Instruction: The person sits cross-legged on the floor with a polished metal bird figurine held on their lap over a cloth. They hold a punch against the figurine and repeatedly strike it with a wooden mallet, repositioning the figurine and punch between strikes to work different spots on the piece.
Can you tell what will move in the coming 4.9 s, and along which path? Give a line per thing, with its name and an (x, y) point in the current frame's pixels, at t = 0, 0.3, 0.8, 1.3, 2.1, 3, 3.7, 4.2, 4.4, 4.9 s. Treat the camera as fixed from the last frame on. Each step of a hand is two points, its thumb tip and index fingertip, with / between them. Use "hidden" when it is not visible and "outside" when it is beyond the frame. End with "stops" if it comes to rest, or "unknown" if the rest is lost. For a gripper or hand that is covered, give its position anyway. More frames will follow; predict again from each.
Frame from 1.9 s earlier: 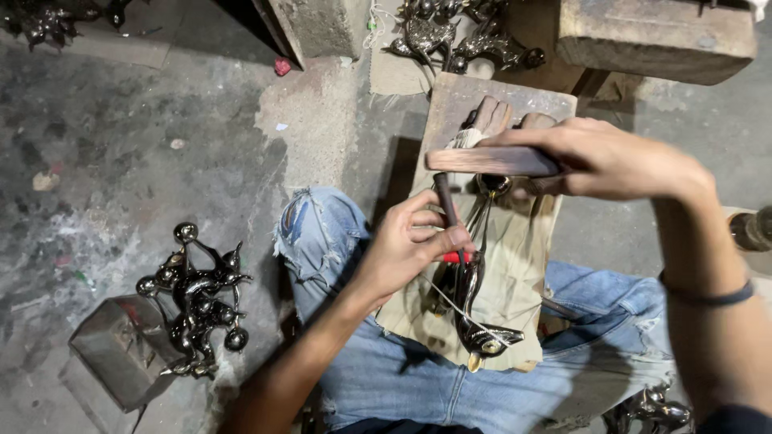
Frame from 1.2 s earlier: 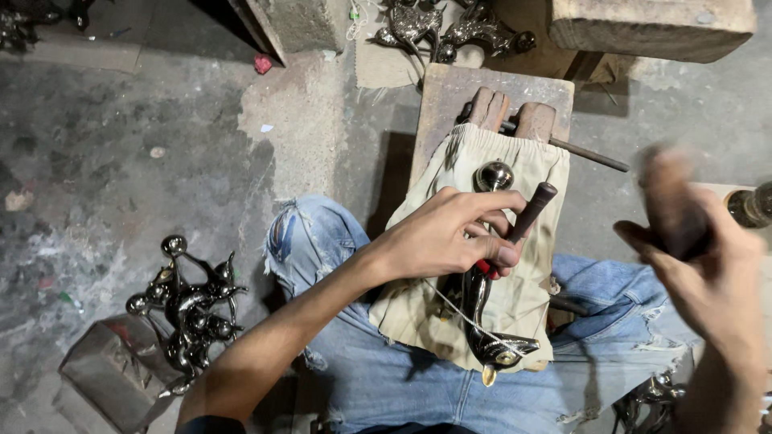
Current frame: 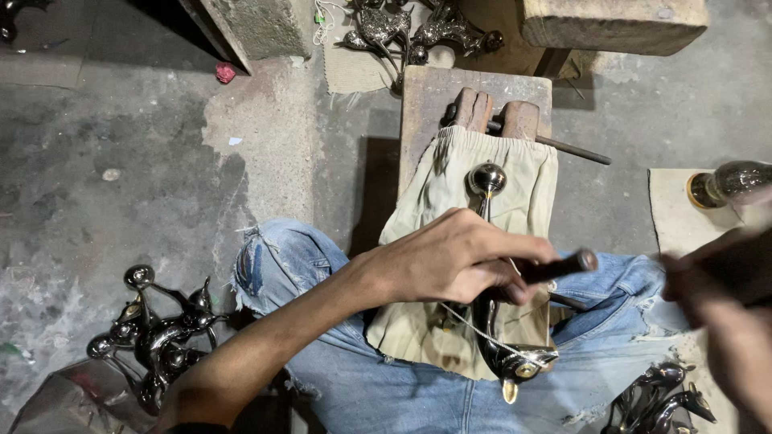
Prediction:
wooden mallet stick: (736, 268) (676, 280) (701, 317) (692, 234) (593, 184) (633, 220) (580, 312) (555, 338) (580, 346) (697, 344)
metal punch with red band: (543, 272) (546, 288) (525, 296) (520, 263) (489, 246) (392, 256) (447, 321) (503, 430) (432, 337) (485, 235)
polished metal bird figurine: (485, 307) (485, 307) (485, 307) (485, 307) (485, 307) (485, 307) (486, 299) (473, 286) (474, 292) (474, 292)
left hand: (516, 275)/(555, 270) (491, 278)/(551, 278) (472, 284)/(541, 280) (491, 271)/(533, 260) (484, 261)/(496, 257) (413, 267)/(407, 251) (435, 338)/(444, 303) (478, 424)/(520, 413) (444, 356)/(441, 319) (494, 262)/(499, 232)
right hand: (657, 285)/(703, 234) (656, 292)/(695, 247) (667, 293)/(704, 260) (665, 246)/(690, 220) (603, 214)/(605, 160) (604, 279)/(577, 222) (532, 342)/(556, 289) (497, 380)/(507, 318) (517, 375)/(529, 317) (666, 308)/(696, 313)

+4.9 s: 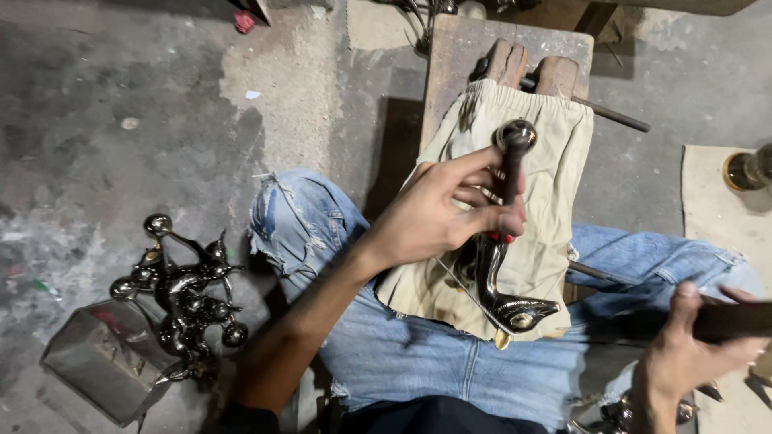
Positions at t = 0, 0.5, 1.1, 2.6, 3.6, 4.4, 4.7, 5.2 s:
wooden mallet stick: (718, 322) (731, 205) (668, 178) (709, 109) (482, 110) (641, 95) (718, 161) (763, 162)
metal punch with red band: (509, 193) (525, 193) (537, 213) (469, 192) (459, 195) (504, 197) (518, 220) (523, 232)
left hand: (516, 220)/(524, 191) (509, 205)/(540, 166) (505, 221)/(547, 204) (482, 217)/(481, 194) (479, 205)/(472, 195) (508, 224)/(522, 201) (511, 238)/(534, 227) (490, 231)/(538, 229)
right hand: (689, 284)/(721, 291) (699, 192)/(701, 196) (667, 220)/(670, 144) (647, 174)/(641, 152) (542, 115)/(539, 74) (614, 163)/(630, 77) (652, 200)/(678, 151) (667, 178)/(686, 119)

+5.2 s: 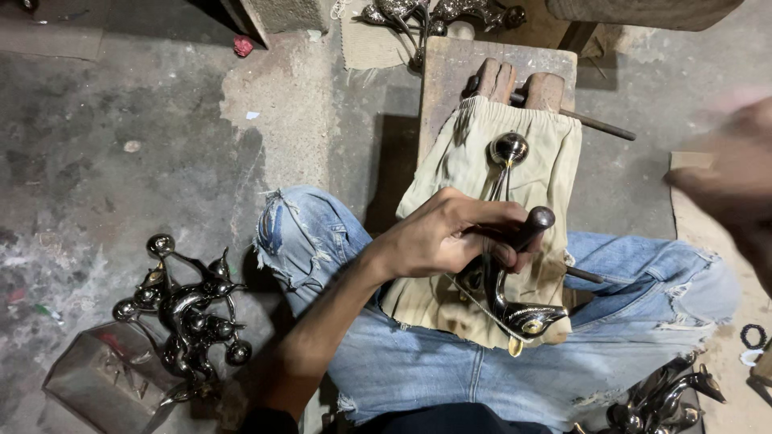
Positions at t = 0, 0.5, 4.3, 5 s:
wooden mallet stick: (742, 169) (695, 128) (590, 217) (617, 152)
metal punch with red band: (521, 241) (503, 231) hidden (497, 215)
left hand: (489, 241)/(535, 238) (497, 245)/(512, 243) unknown
right hand: (654, 186)/(668, 130) (629, 175)/(612, 119) (595, 244)/(607, 205) (619, 180)/(627, 141)

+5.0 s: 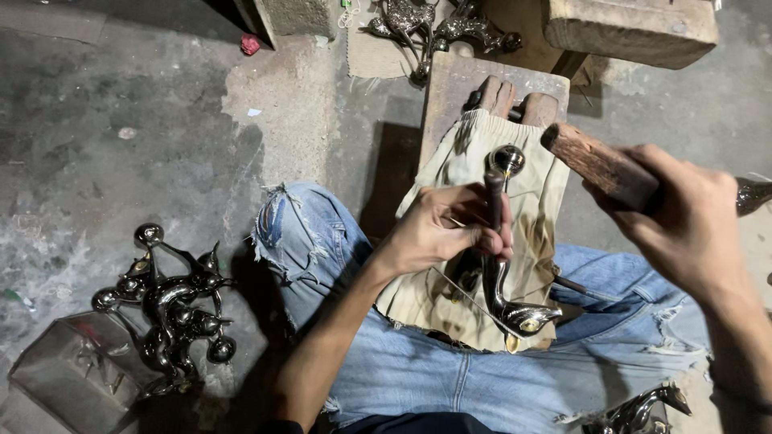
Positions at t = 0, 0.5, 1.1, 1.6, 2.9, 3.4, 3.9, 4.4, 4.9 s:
wooden mallet stick: (606, 169) (600, 129) (519, 91) (579, 170) (699, 248) (638, 163) (632, 194) (734, 239) (655, 268)
metal punch with red band: (495, 219) (488, 225) (465, 219) (405, 232) (471, 222) (519, 217) (535, 228) (549, 250) (534, 270)
left hand: (492, 237)/(507, 220) (494, 244)/(502, 232) (482, 230)/(477, 215) (429, 239)/(418, 223) (485, 243)/(485, 225) (505, 229)/(525, 198) (516, 241)/(544, 214) (518, 260)/(566, 244) (502, 260)/(557, 259)
right hand: (607, 195)/(615, 159) (608, 160)/(594, 89) (563, 123)/(551, 74) (580, 214)/(563, 145) (642, 261)/(665, 255) (638, 206)/(656, 177) (653, 235)/(661, 174) (663, 258)/(703, 205) (677, 269)/(689, 275)

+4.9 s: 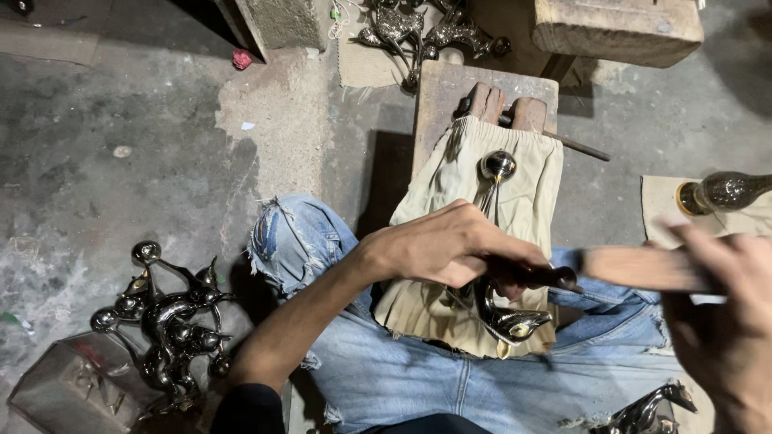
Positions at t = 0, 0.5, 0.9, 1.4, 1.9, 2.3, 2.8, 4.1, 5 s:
wooden mallet stick: (651, 269) (694, 264) (705, 145) (592, 193) (616, 243) (575, 256) (617, 136) (523, 116) (579, 275)
metal punch with red band: (531, 275) (505, 269) (492, 255) (483, 251) (419, 238) (452, 234) (464, 230) (464, 226) (422, 228)
polished metal bird figurine: (485, 287) (485, 287) (485, 287) (485, 287) (485, 287) (492, 273) (492, 270) (492, 270) (486, 270)
left hand: (498, 266)/(552, 263) (487, 267)/(528, 267) (494, 265)/(505, 262) (486, 261)/(496, 259) (438, 251)/(435, 244) (465, 253)/(461, 231) (476, 244)/(477, 229) (480, 243)/(474, 221) (443, 243)/(435, 222)
right hand: (673, 268)/(685, 275) (675, 244)/(700, 226) (617, 183)/(623, 124) (626, 203)/(606, 117) (576, 298)/(585, 239) (553, 307)/(556, 248) (602, 190)/(620, 119) (575, 160)/(528, 92) (531, 309)/(553, 262)

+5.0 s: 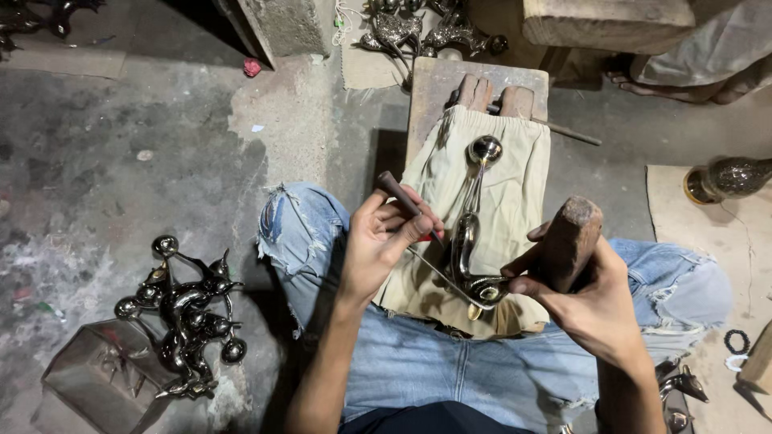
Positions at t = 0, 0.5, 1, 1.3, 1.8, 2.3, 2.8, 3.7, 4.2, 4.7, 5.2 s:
wooden mallet stick: (564, 251) (665, 222) (690, 181) (657, 158) (689, 206) (692, 238) (603, 254) (615, 150) (511, 54) (470, 121) (467, 33)
metal punch with red band: (410, 207) (458, 207) (493, 215) (498, 216) (506, 237) (497, 244) (480, 252) (435, 207) stops
polished metal bird figurine: (466, 241) (450, 227) stops
left hand: (429, 220)/(423, 202) (466, 231)/(470, 209) (479, 226)/(498, 204) (482, 226)/(504, 209) (476, 241)/(518, 233) (470, 244)/(516, 239) (451, 254)/(502, 240) (446, 225)/(443, 202) (449, 223)/(452, 206) (456, 224)/(452, 206) (447, 220)/(445, 203)
right hand: (518, 285)/(539, 239) (602, 244)/(642, 194) (625, 183)/(647, 117) (614, 191)/(614, 137) (610, 220)/(617, 188) (660, 219)/(668, 215) (652, 260)/(657, 261) (582, 186)/(610, 107) (524, 109)/(519, 38) (511, 126)/(473, 83) (489, 96)/(465, 3)

